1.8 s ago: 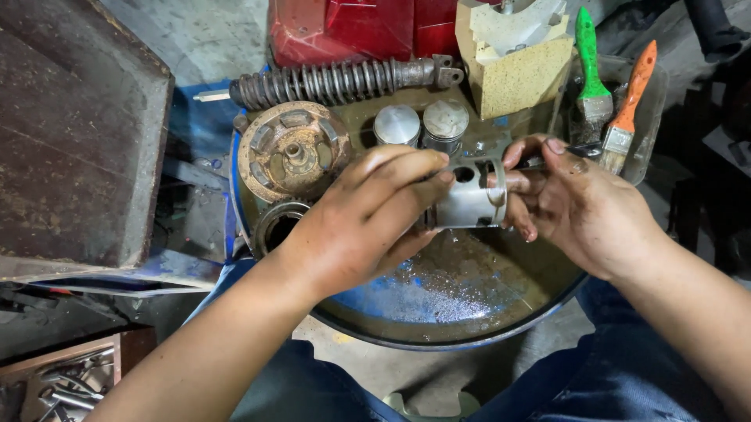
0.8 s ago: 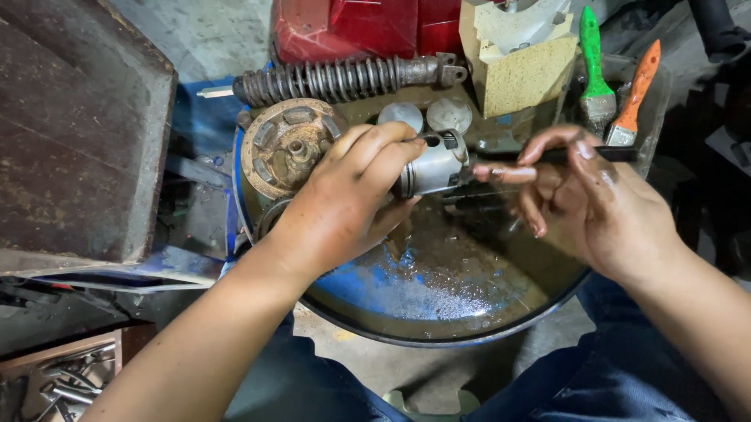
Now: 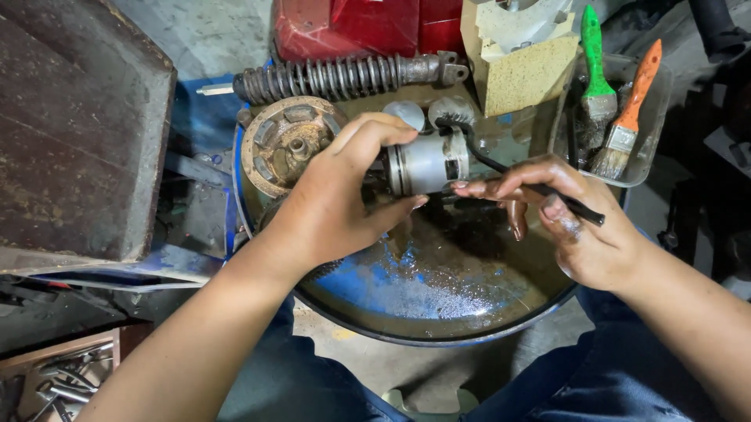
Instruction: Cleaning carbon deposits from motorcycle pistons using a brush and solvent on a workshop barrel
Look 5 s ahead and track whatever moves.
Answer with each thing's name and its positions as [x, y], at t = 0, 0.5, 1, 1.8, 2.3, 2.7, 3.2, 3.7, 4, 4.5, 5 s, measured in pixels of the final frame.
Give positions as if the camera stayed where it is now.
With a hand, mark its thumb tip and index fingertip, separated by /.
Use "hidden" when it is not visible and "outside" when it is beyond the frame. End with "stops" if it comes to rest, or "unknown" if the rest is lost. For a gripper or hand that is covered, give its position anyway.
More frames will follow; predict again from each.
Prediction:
silver piston with skirt ports: [427, 163] [419, 161] [436, 180] [425, 142] [425, 153] [408, 141] [419, 165] [432, 194] [436, 203] [435, 207] [433, 196]
black long-handled scrub brush: [519, 177] [577, 161] [547, 134] [519, 160] [521, 151] [510, 162] [586, 143] [541, 185] [545, 179] [535, 195] [535, 180]
left hand: [420, 202]/[413, 137] [408, 194]/[406, 136] [424, 215]/[424, 156] [423, 182]/[396, 140] [424, 184]/[397, 152] [411, 167]/[380, 145] [413, 207]/[399, 144] [424, 229]/[437, 162] [421, 237]/[440, 174] [428, 241]/[450, 181] [420, 227]/[439, 167]
right hand: [548, 209]/[505, 198] [618, 168]/[549, 155] [597, 140]/[542, 123] [550, 188]/[503, 164] [542, 187]/[502, 155] [529, 201]/[488, 173] [627, 140]/[576, 138] [537, 185]/[505, 177] [540, 179]/[538, 169] [545, 197]/[513, 194] [547, 175]/[520, 176]

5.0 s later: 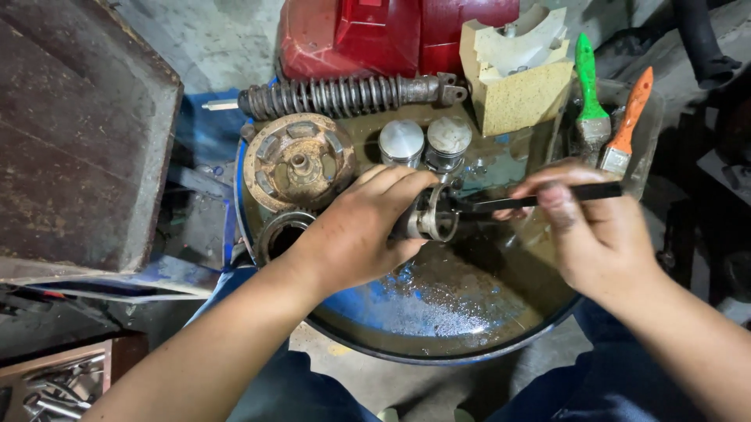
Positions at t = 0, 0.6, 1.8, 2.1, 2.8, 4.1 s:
silver piston with skirt ports: [431, 213] [439, 211] [442, 209] [441, 208] [443, 244] [440, 241]
black long-handled scrub brush: [530, 200] [544, 187] [562, 180] [555, 184] [529, 227] [546, 223]
left hand: [418, 244]/[437, 186] [436, 244]/[440, 178] [442, 243]/[441, 177] [444, 243]/[440, 174] [446, 285]/[458, 225] [440, 282]/[456, 225]
right hand: [541, 196]/[515, 196] [566, 170]/[548, 179] [592, 157]/[576, 169] [571, 165]/[552, 174] [536, 232]/[519, 222] [561, 233]/[539, 225]

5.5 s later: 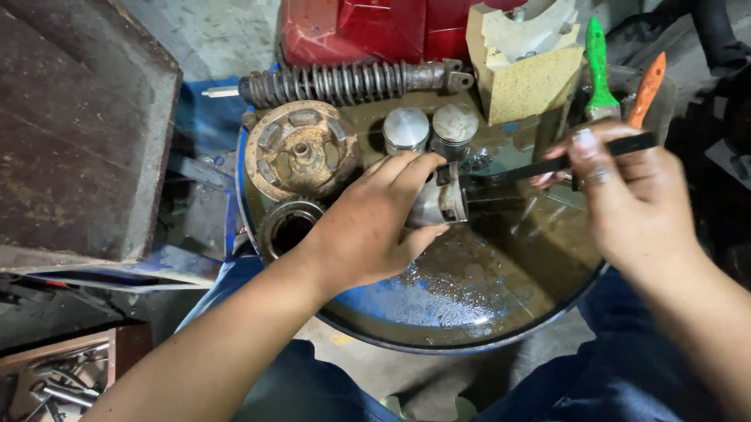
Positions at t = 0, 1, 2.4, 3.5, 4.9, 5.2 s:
silver piston with skirt ports: [440, 196] [444, 202] [437, 205] [436, 205] [452, 227] [456, 229]
black long-handled scrub brush: [552, 165] [534, 180] [510, 183] [505, 183] [530, 192] [543, 181]
left hand: [443, 231]/[443, 162] [447, 236]/[449, 165] [439, 240]/[438, 173] [438, 234]/[439, 188] [462, 271]/[483, 226] [461, 269]/[482, 231]
right hand: [576, 140]/[554, 157] [551, 175]/[530, 172] [532, 161]/[499, 200] [522, 155]/[485, 184] [562, 178]/[503, 194] [586, 147]/[530, 184]

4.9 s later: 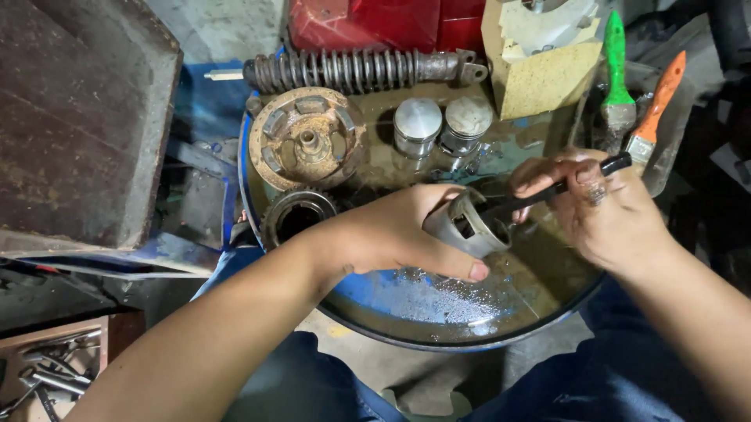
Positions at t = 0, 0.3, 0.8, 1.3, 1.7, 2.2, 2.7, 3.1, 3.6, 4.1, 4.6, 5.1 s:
silver piston with skirt ports: [468, 225] [472, 227] [464, 227] [454, 203] [454, 213] [447, 204] [451, 204] [448, 201] [450, 205] [456, 209] [455, 214] [444, 202]
black long-handled scrub brush: [549, 191] [563, 181] [546, 191] [558, 171] [525, 184] [521, 179] [525, 180] [510, 188] [524, 180] [533, 182] [530, 190] [546, 181]
left hand: [481, 271]/[497, 225] [481, 269]/[497, 230] [476, 272]/[485, 230] [479, 247]/[471, 204] [466, 247]/[459, 207] [464, 239]/[447, 201] [469, 236]/[453, 202] [462, 230]/[452, 195] [470, 238]/[454, 199] [472, 241]/[457, 205] [476, 248]/[464, 203] [459, 230]/[453, 195]
right hand: [586, 179]/[520, 192] [612, 147]/[548, 183] [588, 171]/[525, 190] [607, 136]/[543, 164] [552, 147]/[502, 184] [558, 139]/[503, 177] [564, 138]/[505, 180] [538, 154]/[488, 186] [567, 135]/[513, 189] [571, 133]/[513, 182] [559, 162]/[520, 193] [587, 154]/[550, 203]

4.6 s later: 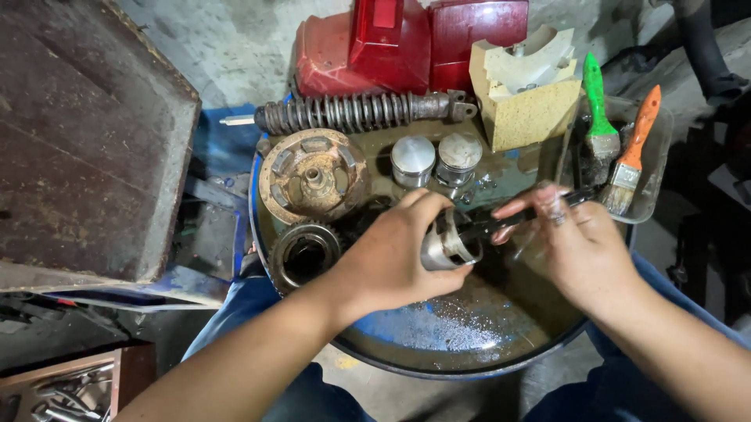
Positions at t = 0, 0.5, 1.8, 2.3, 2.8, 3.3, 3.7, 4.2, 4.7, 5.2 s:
silver piston with skirt ports: [448, 241] [435, 231] [442, 243] [435, 240] [441, 233] [458, 241] [454, 241] [449, 242] [451, 241] [456, 244]
black long-handled scrub brush: [519, 217] [531, 209] [531, 219] [504, 225] [520, 211] [538, 213] [517, 225] [524, 218] stops
left hand: [469, 274]/[456, 231] [451, 257]/[444, 224] [459, 272]/[455, 233] [452, 270]/[442, 229] [459, 259]/[450, 227] [475, 271]/[463, 221] [473, 272]/[462, 224] [472, 275]/[457, 226] [480, 279]/[456, 223] [464, 228]/[463, 227]
right hand: [543, 191]/[511, 220] [565, 184]/[538, 229] [563, 176]/[549, 253] [523, 195]/[477, 228] [543, 176]/[491, 212] [573, 172]/[518, 213] [534, 202]/[489, 228] [546, 185]/[501, 215] [537, 184]/[487, 220] [552, 176]/[502, 209]

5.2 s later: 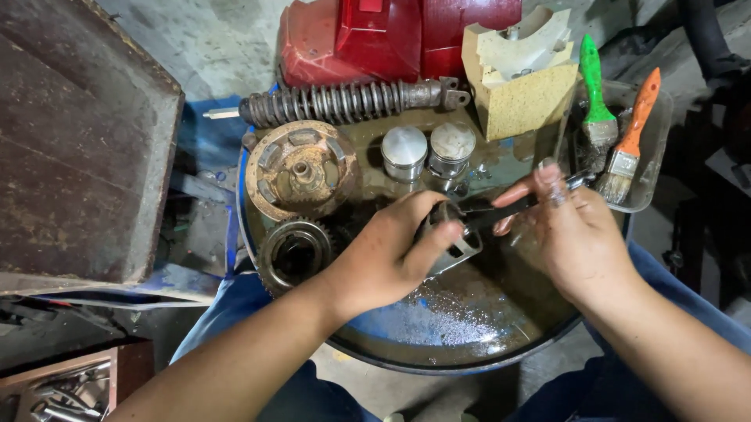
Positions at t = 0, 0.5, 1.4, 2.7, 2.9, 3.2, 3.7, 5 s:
silver piston with skirt ports: [449, 239] [445, 238] [441, 235] [439, 225] [441, 231] [442, 233] [440, 236] [446, 248]
black long-handled scrub brush: [516, 207] [521, 204] [507, 215] [536, 195] [508, 211] [510, 212] [518, 204] [526, 213]
left hand: [457, 224]/[456, 221] [484, 284]/[461, 220] [472, 270]/[453, 220] [477, 261]/[455, 216] [475, 268]/[454, 217] [478, 269]/[456, 220] [473, 272]/[452, 221] [476, 292]/[465, 234]
right hand: [548, 167]/[496, 201] [548, 160]/[501, 199] [526, 184]/[479, 214] [584, 151]/[525, 187] [532, 174]/[486, 210] [534, 179]/[487, 211] [539, 171]/[489, 203] [550, 188]/[505, 219]

